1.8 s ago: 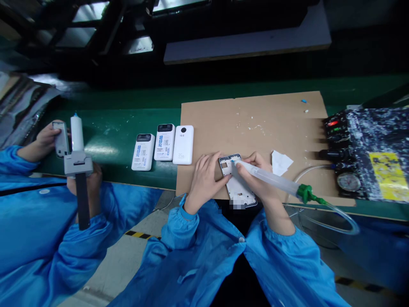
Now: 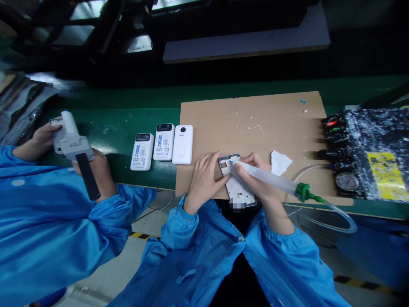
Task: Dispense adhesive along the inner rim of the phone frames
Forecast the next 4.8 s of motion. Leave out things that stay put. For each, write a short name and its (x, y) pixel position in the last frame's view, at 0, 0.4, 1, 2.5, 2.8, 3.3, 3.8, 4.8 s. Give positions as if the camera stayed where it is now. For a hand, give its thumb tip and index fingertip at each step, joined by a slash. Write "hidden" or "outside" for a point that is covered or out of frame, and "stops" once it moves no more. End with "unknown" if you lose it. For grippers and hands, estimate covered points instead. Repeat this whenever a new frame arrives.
adhesive syringe with green cap and hose: (268, 177) (267, 177) (263, 179) (268, 178) (276, 178) (275, 182) (272, 184) (297, 195)
silver phone frame with dark rim: (237, 181) (237, 181) (241, 182) (234, 180) (234, 180) (242, 170) (231, 86) (231, 86)
left hand: (228, 173)/(223, 152) (229, 173)/(223, 152) (227, 173)/(222, 153) (228, 174)/(223, 153) (228, 173)/(223, 152) (226, 156)/(216, 136) (219, 170)/(213, 170) (223, 149)/(217, 136)
right hand: (235, 164)/(242, 166) (235, 164)/(242, 166) (233, 165)/(240, 167) (233, 164)/(241, 166) (237, 162)/(245, 164) (251, 160)/(253, 161) (253, 164)/(254, 163) (271, 167)/(273, 167)

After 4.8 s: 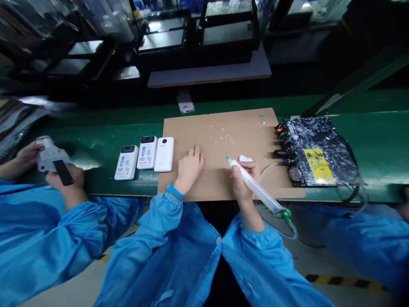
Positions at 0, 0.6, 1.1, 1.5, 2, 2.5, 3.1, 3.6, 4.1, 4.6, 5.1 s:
adhesive syringe with green cap and hose: (256, 187) (296, 193) (298, 193) (299, 191) (296, 195) (291, 192) (298, 193) (286, 191) (281, 191) (278, 191) (287, 196)
left hand: (201, 155)/(196, 144) (226, 200)/(235, 192) outside (242, 216)/(263, 211) (184, 177)/(187, 170) (196, 183)/(197, 173) (196, 187)/(197, 175) (209, 189)/(209, 172) (208, 189)/(209, 171) (208, 187)/(208, 170) (207, 188)/(209, 175)
right hand: (233, 165)/(238, 166) (261, 172)/(267, 177) (262, 172)/(269, 176) (263, 173)/(272, 175) (259, 173)/(270, 176) (255, 172)/(270, 175) (264, 169)/(271, 171) (258, 170)/(262, 175) (257, 172)/(261, 176) (257, 172)/(260, 175) (259, 175)/(261, 181)

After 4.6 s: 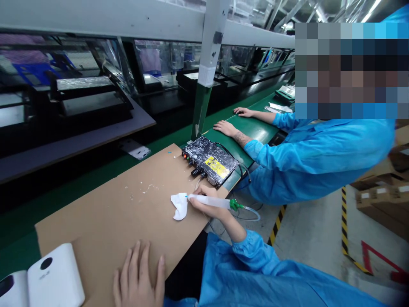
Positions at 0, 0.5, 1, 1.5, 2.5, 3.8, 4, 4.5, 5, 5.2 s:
adhesive syringe with green cap and hose: (211, 201) (217, 202) (217, 201) (215, 202) (212, 202) (219, 195) (221, 196) (220, 197) (217, 203) (214, 224)
silver phone frame with dark rim: hidden hidden hidden hidden hidden outside outside (158, 245) (147, 239) (146, 239)
left hand: (158, 257)/(144, 240) (157, 259)/(150, 242) (156, 258)/(151, 239) (157, 258)/(150, 240) (154, 261)/(147, 240) (3, 221)/outside outside (136, 285)/(131, 248) (143, 243)/(109, 246) (149, 245)/(118, 236)
right hand: (189, 199)/(194, 198) (192, 201)/(197, 203) (191, 198)/(198, 201) (191, 198)/(197, 201) (189, 199)/(195, 200) (192, 192)/(196, 191) (193, 192)/(197, 191) (193, 194)/(198, 192) (190, 203)/(195, 199) (184, 223)/(188, 215)

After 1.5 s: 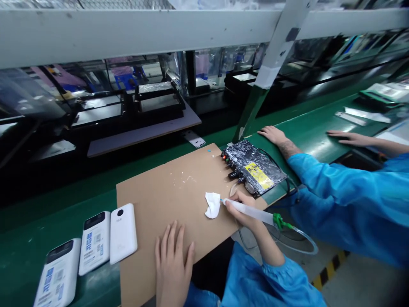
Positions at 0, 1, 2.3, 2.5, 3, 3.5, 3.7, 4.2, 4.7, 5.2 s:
adhesive syringe with green cap and hose: (251, 211) (247, 211) (257, 206) (259, 208) (258, 208) (254, 213) (248, 233) (253, 227) (242, 219) (240, 214)
silver phone frame with dark rim: hidden hidden (87, 172) (87, 173) (190, 232) (182, 223) (181, 223) (172, 217) (160, 224) (194, 231)
left hand: (187, 243)/(184, 225) (184, 244)/(181, 224) (103, 177)/(91, 177) (94, 184)/(69, 181) (170, 257)/(170, 225) (179, 225)/(155, 217) (183, 229)/(162, 211) (188, 228)/(172, 197) (149, 244)/(141, 200) (202, 243)/(203, 220)
right hand: (225, 200)/(231, 204) (223, 200)/(228, 203) (228, 194)/(231, 194) (229, 195)/(232, 195) (228, 197)/(233, 196) (224, 204)/(229, 202) (216, 221)/(220, 215) (223, 214)/(229, 210) (222, 213)/(226, 198) (219, 206)/(212, 189)

